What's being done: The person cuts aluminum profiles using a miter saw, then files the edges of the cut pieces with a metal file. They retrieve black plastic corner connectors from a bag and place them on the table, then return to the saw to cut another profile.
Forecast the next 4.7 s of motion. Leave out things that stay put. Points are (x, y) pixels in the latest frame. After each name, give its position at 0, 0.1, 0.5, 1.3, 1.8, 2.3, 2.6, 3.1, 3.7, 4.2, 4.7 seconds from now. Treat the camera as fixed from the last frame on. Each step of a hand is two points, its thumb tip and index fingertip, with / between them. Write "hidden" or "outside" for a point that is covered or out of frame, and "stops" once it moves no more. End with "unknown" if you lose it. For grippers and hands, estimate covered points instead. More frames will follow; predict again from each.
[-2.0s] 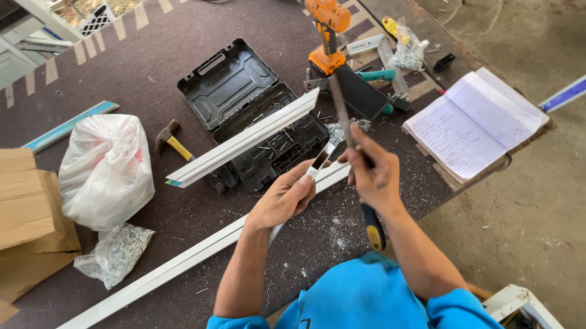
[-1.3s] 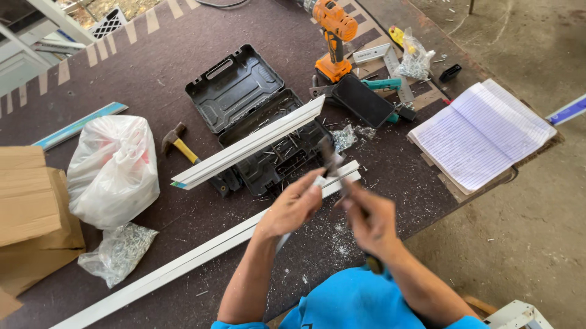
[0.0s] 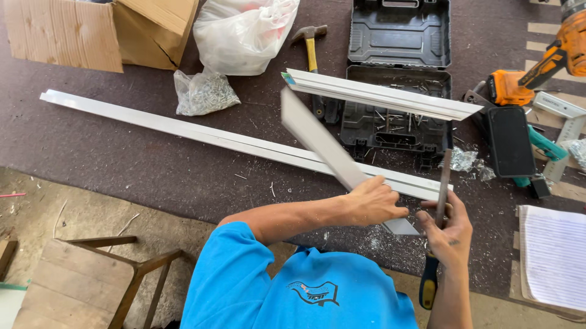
short white mitered aluminum profile: (339, 160) (357, 148) (393, 154) (404, 161) (414, 172) (386, 196) (334, 173) (300, 197) (297, 202) stops
metal file with black and yellow handle: (438, 224) (429, 229) (429, 242) (446, 217) (447, 216) (473, 214) (429, 244) (430, 248) (438, 220) stops
large white plastic bag with sealant tubes: (243, 29) (243, 29) (243, 29) (243, 29) (243, 29) (243, 29) (243, 29) (243, 29) (241, 14) (231, 9) (241, 24)
left hand: (389, 212)/(396, 210) (392, 210)/(397, 207) (381, 176)/(415, 153) (452, 153)/(463, 124) (440, 183)/(466, 150) (426, 209)/(467, 183) (397, 184)/(444, 163) (344, 218)/(362, 197) (253, 27)/(247, 7) (193, 81)/(177, 83) (207, 42)/(210, 12)
right hand: (419, 215)/(439, 193) (414, 219)/(430, 195) (415, 236)/(435, 210) (453, 211)/(479, 191) (462, 211)/(489, 186) (482, 207)/(512, 182) (443, 234)/(465, 209) (410, 232)/(406, 215) (312, 156)/(313, 152) (240, 46)/(241, 37) (223, 91)/(223, 86)

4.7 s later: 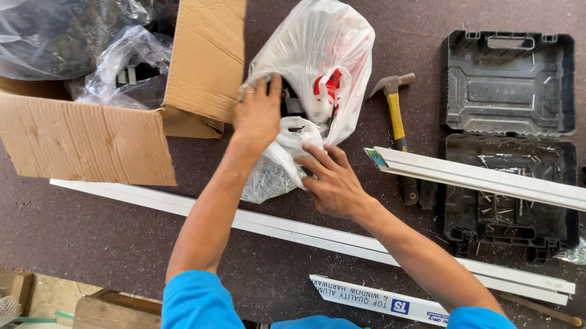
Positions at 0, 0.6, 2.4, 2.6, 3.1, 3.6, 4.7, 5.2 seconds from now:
left hand: (271, 112)/(274, 73) (268, 144)/(275, 96) unknown
right hand: (308, 190)/(308, 184) (306, 164)/(302, 144) (365, 83)/(384, 36) (331, 97)/(340, 61) (349, 53)/(353, 14) (364, 56)/(354, 5) (355, 62)/(339, 18) (351, 70)/(335, 19)

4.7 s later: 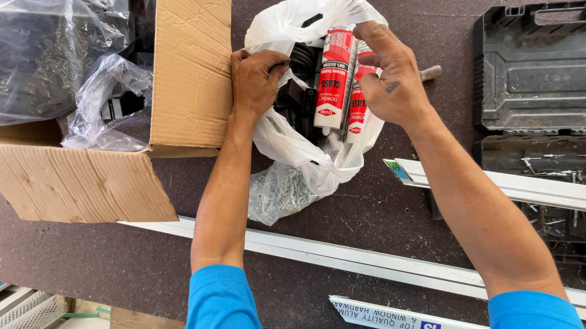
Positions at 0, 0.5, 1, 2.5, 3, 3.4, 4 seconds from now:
large white plastic bag with sealant tubes: (316, 91) (318, 93) (322, 93) (337, 95) (338, 95) (342, 90) (323, 109)
left hand: (287, 64)/(288, 60) (284, 59)/(283, 53) (254, 146)/(269, 102) (270, 187)/(258, 172) (270, 188)/(262, 180) (283, 193)/(258, 181) (284, 187)/(266, 186)
right hand: (370, 71)/(348, 23) (365, 81)/(342, 25) (302, 141)/(303, 72) (290, 142)/(286, 128) (298, 133)/(300, 79) (290, 117)/(285, 89) (316, 77)/(325, 57)

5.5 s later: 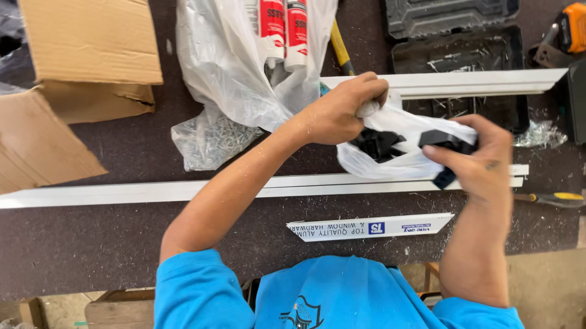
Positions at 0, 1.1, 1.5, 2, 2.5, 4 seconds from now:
small white plastic bag of black connectors: (403, 142) (372, 149) (378, 152) (370, 151) (372, 137) (356, 139)
small clear packet of hardware: (368, 109) (280, 136) (248, 171) hidden hidden hidden
left hand: (360, 118)/(379, 102) (296, 142)/(280, 111) (241, 182)/(228, 153) (356, 153)/(362, 142) (352, 167)/(369, 126) (323, 160)/(349, 118)
right hand: (429, 150)/(444, 130) (434, 159)/(443, 140) (442, 165)/(451, 147) (430, 172)/(438, 151) (426, 166)/(441, 141) (395, 177)/(407, 150)

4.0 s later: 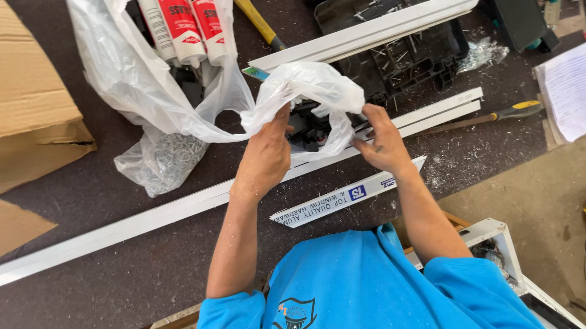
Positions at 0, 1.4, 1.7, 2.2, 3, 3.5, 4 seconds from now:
small white plastic bag of black connectors: (307, 110) (329, 102) (324, 99) (324, 102) (310, 109) (315, 107) (310, 118)
left hand: (279, 141)/(286, 89) (318, 121)/(317, 110) (305, 119)/(304, 102) (312, 108)/(312, 102) (288, 107)/(281, 100) (279, 124)/(269, 113) (265, 119)/(254, 113)
right hand: (359, 136)/(362, 105) (343, 112)/(345, 100) (345, 116)/(350, 112) (338, 117)/(337, 114) (326, 126)/(340, 127) (335, 110)/(336, 102) (332, 161)/(352, 147)

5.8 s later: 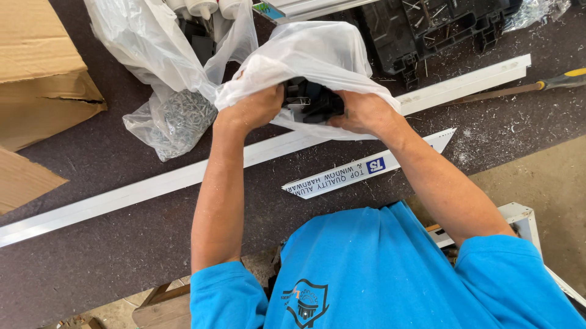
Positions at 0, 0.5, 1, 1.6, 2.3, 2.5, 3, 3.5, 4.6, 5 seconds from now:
small white plastic bag of black connectors: (313, 80) (331, 76) (322, 73) (328, 81) (326, 85) (326, 85) (323, 80) (334, 73) (332, 79) (331, 79)
handful of black plastic corner connectors: hidden hidden hidden hidden (276, 169) (274, 191) (247, 194) (248, 192) (246, 197) (245, 196)
black plastic corner connector: hidden hidden hidden hidden (355, 153) (307, 176) hidden hidden hidden hidden
bunch of black plastic corner connectors: hidden hidden hidden hidden hidden hidden hidden (358, 66) (353, 80) (356, 84)
left hand: (281, 79)/(282, 77) (305, 82)/(304, 69) (293, 79)/(287, 63) (330, 117)/(322, 107) (271, 163)/(281, 150) (258, 183)/(279, 173) (245, 189)/(242, 182) (254, 188)/(243, 185) (249, 190)/(238, 190) (248, 190)/(236, 190)
right hand: (331, 124)/(335, 96) (368, 87)/(367, 88) (343, 85)/(345, 78) (349, 116)/(370, 114) (338, 142)/(335, 131) (309, 189)/(305, 159) (336, 118)/(337, 93) (363, 74)/(353, 56) (339, 106)/(349, 67) (359, 103)/(365, 78)

